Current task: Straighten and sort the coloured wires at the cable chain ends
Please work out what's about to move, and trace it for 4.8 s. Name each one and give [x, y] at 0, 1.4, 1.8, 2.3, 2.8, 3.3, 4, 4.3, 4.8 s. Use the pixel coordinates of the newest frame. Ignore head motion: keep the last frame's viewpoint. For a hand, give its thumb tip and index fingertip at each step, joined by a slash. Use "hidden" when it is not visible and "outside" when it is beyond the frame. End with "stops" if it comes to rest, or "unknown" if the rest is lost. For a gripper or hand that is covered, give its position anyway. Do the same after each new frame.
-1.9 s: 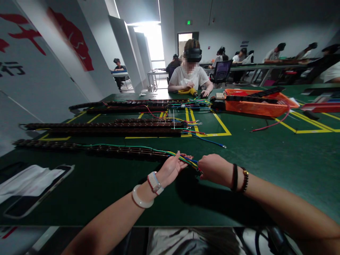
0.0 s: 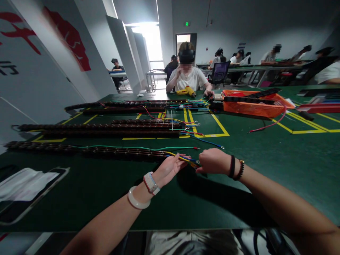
left hand: [181, 154]/[186, 156] [180, 154]/[185, 154] [181, 154]/[187, 155] [181, 155]/[185, 155] [180, 154]/[185, 157] [182, 156]/[186, 159] [182, 157]/[186, 159] [181, 156]/[186, 160] [199, 175]/[204, 191]
right hand: [197, 172]/[205, 166] [197, 151]/[203, 151] [193, 166]/[200, 163] [194, 172]/[201, 168] [191, 167]/[197, 170] [193, 155]/[198, 155] [194, 155]/[200, 155] [191, 166]/[198, 167] [198, 169]/[197, 171]

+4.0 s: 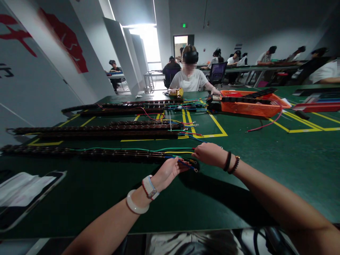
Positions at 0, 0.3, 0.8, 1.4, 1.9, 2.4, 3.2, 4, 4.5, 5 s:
bundle of coloured wires: [181, 159] [181, 159] [178, 156] [179, 156] [179, 157] [177, 155] [174, 154] [170, 155] [182, 161] [184, 161]
left hand: [180, 158]/[185, 160] [180, 157]/[185, 161] [197, 176]/[203, 192] [196, 174]/[201, 191] [196, 174]/[200, 191] [196, 173]/[200, 190] [182, 157]/[188, 158] [176, 154]/[180, 154] [181, 156]/[184, 156] [181, 156]/[185, 156]
right hand: [192, 155]/[199, 156] [190, 167]/[197, 168] [197, 170]/[196, 172] [198, 170]/[207, 172] [193, 143]/[198, 145] [180, 163]/[181, 153] [180, 157]/[182, 159] [180, 166]/[175, 156] [200, 174]/[199, 170] [197, 176]/[199, 180]

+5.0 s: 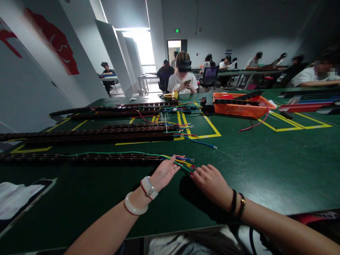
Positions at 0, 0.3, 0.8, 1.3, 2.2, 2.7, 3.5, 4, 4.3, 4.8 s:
left hand: [178, 157]/[181, 156] [176, 154]/[181, 158] [176, 156]/[180, 157] [176, 157]/[180, 157] [176, 155]/[181, 156] [177, 157]/[181, 158] [177, 158]/[181, 157] [178, 158]/[182, 162] stops
right hand: [194, 176]/[196, 179] [195, 161]/[199, 163] [191, 146]/[196, 148] [191, 151]/[197, 153] [193, 154]/[200, 160] [192, 153]/[198, 157] [188, 177]/[195, 172] [189, 159]/[194, 162] [188, 162]/[196, 165] [187, 172]/[195, 167]

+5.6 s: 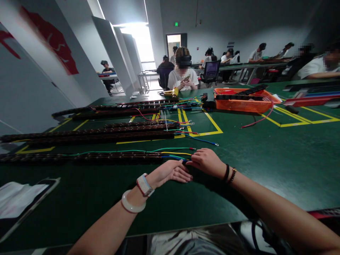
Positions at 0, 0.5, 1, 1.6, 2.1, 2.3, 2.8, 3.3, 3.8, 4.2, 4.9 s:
bundle of coloured wires: [177, 156] [177, 156] [177, 156] [177, 156] [170, 154] [170, 155] [168, 153] [167, 154] [178, 157] stops
left hand: [184, 160]/[188, 172] [190, 166]/[187, 181] [191, 168]/[186, 182] [190, 167]/[186, 182] [188, 166]/[191, 177] [185, 164]/[191, 169] [176, 156]/[181, 155] [174, 155]/[177, 153] [177, 153]/[181, 153] [177, 154]/[181, 153] [173, 149]/[182, 155]
right hand: [188, 163]/[194, 165] [187, 175]/[190, 174] [188, 172]/[195, 170] [186, 152]/[184, 148] [174, 161]/[177, 157] [174, 159]/[180, 159] [176, 156]/[177, 158] [176, 161]/[174, 156] [186, 169]/[183, 155] [194, 172]/[201, 174] [192, 149]/[197, 152]

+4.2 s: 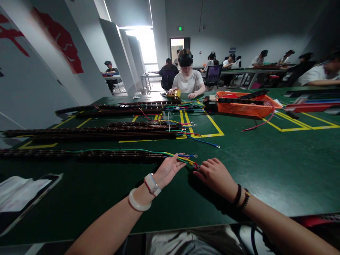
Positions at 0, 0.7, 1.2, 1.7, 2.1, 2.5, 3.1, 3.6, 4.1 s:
right hand: [196, 173]/[202, 175] [195, 150]/[199, 153] [192, 147]/[199, 150] [193, 152]/[199, 152] [193, 145]/[198, 147] [194, 151]/[200, 154] [195, 158]/[200, 160] [194, 154]/[199, 155] [194, 158]/[200, 159]

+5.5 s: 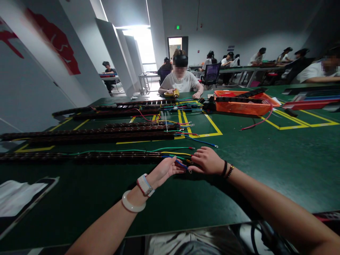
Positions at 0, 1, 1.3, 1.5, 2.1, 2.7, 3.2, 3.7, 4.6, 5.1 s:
bundle of coloured wires: [178, 158] [177, 156] [177, 155] [176, 156] [169, 154] [168, 155] [168, 155] [180, 157] stops
left hand: [178, 157]/[182, 162] [187, 165]/[188, 179] [186, 165]/[188, 179] [187, 165]/[188, 179] [185, 163]/[188, 179] [176, 156]/[180, 156] [177, 155]/[179, 156] [177, 153]/[182, 154] [181, 152]/[186, 154] [181, 154]/[187, 155]
right hand: [188, 170]/[195, 165] [187, 175]/[191, 173] [187, 173]/[194, 171] [188, 162]/[193, 162] [174, 160]/[179, 157] [177, 158]/[178, 159] [180, 169]/[173, 162] [188, 164]/[189, 158] [192, 169]/[198, 171] [193, 144]/[197, 146]

